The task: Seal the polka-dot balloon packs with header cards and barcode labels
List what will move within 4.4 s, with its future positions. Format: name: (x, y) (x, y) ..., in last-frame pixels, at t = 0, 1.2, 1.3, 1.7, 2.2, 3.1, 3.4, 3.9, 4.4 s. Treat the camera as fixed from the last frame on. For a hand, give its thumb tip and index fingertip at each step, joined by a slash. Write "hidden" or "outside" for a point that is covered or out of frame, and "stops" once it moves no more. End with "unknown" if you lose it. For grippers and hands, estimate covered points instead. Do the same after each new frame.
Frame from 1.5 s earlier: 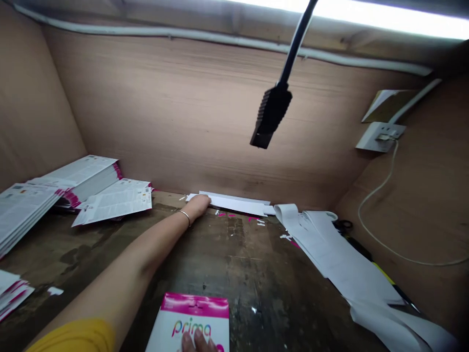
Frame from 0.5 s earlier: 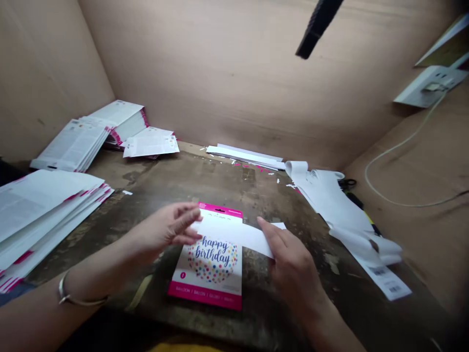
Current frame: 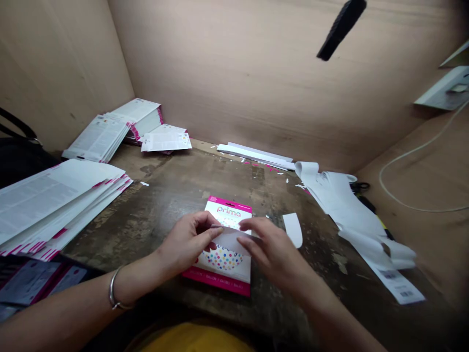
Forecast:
stack of polka-dot birthday balloon packs: (222, 249) (222, 249) (222, 249) (222, 249) (218, 243) (226, 251) (229, 251) (240, 246) (230, 249)
white paper strip: (245, 240) (243, 243) (243, 243) (277, 252) (271, 251) (265, 245) (234, 250) (239, 243) (227, 238)
left hand: (223, 226)/(217, 231) (199, 261)/(208, 254) (199, 261)/(208, 254) (200, 258)/(212, 249) (202, 219)/(199, 210) (223, 238)/(217, 222) (218, 239)/(215, 223) (210, 226)/(216, 224) (204, 226)/(203, 235)
right hand: (247, 237)/(244, 229) (226, 226)/(232, 236) (226, 226)/(232, 237) (230, 236)/(226, 226) (228, 256)/(224, 239) (236, 270)/(244, 245) (252, 255)/(249, 238) (260, 252)/(252, 236) (250, 249)/(243, 237)

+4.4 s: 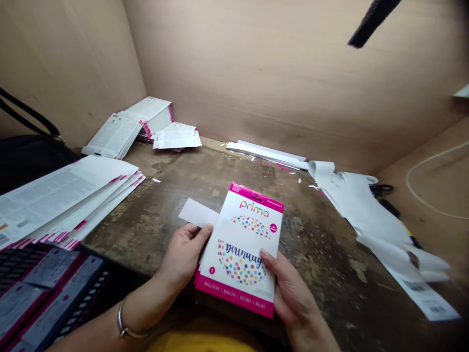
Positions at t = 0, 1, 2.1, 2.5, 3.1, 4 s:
white paper strip: (238, 238) (238, 237) (235, 239) (233, 241) (229, 242) (228, 240)
left hand: (216, 225)/(214, 233) (209, 240)/(219, 231) (211, 225)/(203, 237) (210, 247)/(213, 231) (206, 246)/(212, 230) (200, 236)/(205, 214)
right hand: (262, 250)/(253, 237) (258, 249)/(250, 238) (254, 251)/(252, 240) (251, 252)/(249, 241) (247, 250)/(244, 240) (249, 248)/(245, 238)

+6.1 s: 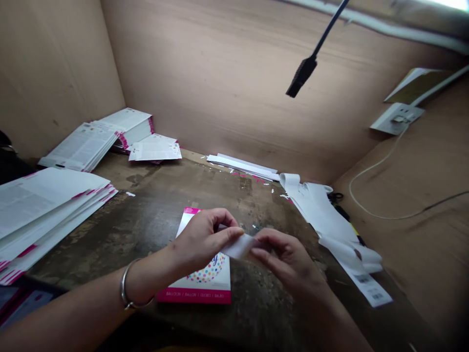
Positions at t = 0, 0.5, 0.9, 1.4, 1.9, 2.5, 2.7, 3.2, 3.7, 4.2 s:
stack of polka-dot birthday balloon packs: (201, 271) (201, 271) (201, 271) (201, 271) (201, 271) (201, 271) (201, 271) (201, 271) (195, 255) (206, 262)
white paper strip: (240, 246) (241, 235) (212, 217) (191, 197) (200, 222) (208, 249) (207, 250) (240, 258) (248, 260) (252, 267)
white paper strip: hidden (249, 252) (269, 180) (248, 187) stops
left hand: (243, 231)/(236, 233) (239, 225)/(231, 235) (199, 213)/(198, 214) (187, 196)/(185, 199) (182, 285)/(198, 270) (178, 282)/(188, 272) (180, 280)/(190, 256) (183, 278)/(189, 262) (192, 233)/(189, 235) (206, 243)/(201, 230)
right hand: (256, 248)/(254, 243) (254, 233)/(254, 249) (274, 172)/(272, 180) (201, 195)/(203, 190) unknown

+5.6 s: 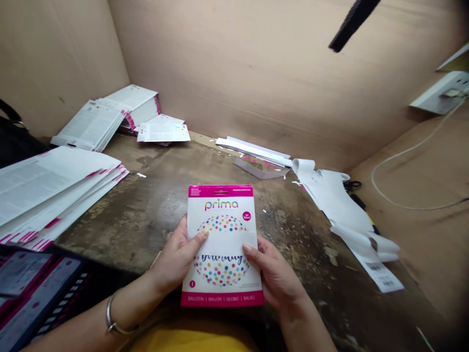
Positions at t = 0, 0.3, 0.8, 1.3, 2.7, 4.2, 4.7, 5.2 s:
stack of polka-dot birthday balloon packs: (222, 245) (234, 234) (228, 243) (222, 243) stops
white paper strip: (222, 243) (236, 230) (230, 234) (223, 235) (221, 238) hidden hidden (221, 238)
left hand: (212, 229)/(205, 214) (193, 217)/(206, 228) (199, 225)/(205, 223) (195, 224)/(198, 225) (206, 238)/(210, 236) unknown
right hand: (245, 246)/(234, 233) (255, 237)/(247, 222) (248, 241)/(239, 235) (240, 238)/(233, 229) (229, 272)/(226, 242) unknown

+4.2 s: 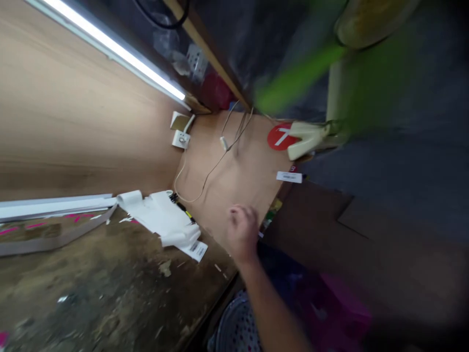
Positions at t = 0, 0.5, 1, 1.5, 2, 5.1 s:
small barcode label: (289, 177) (287, 177) outside hidden hidden hidden
right hand: (228, 215)/(224, 215) (287, 173)/(293, 174) outside outside outside unknown

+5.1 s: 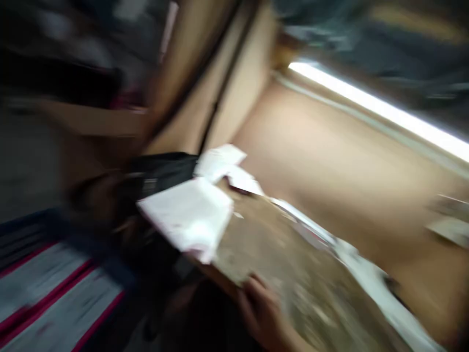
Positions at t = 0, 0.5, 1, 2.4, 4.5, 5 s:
long barcode label backing sheet: (381, 293) (381, 293) (381, 293) (461, 339) outside outside

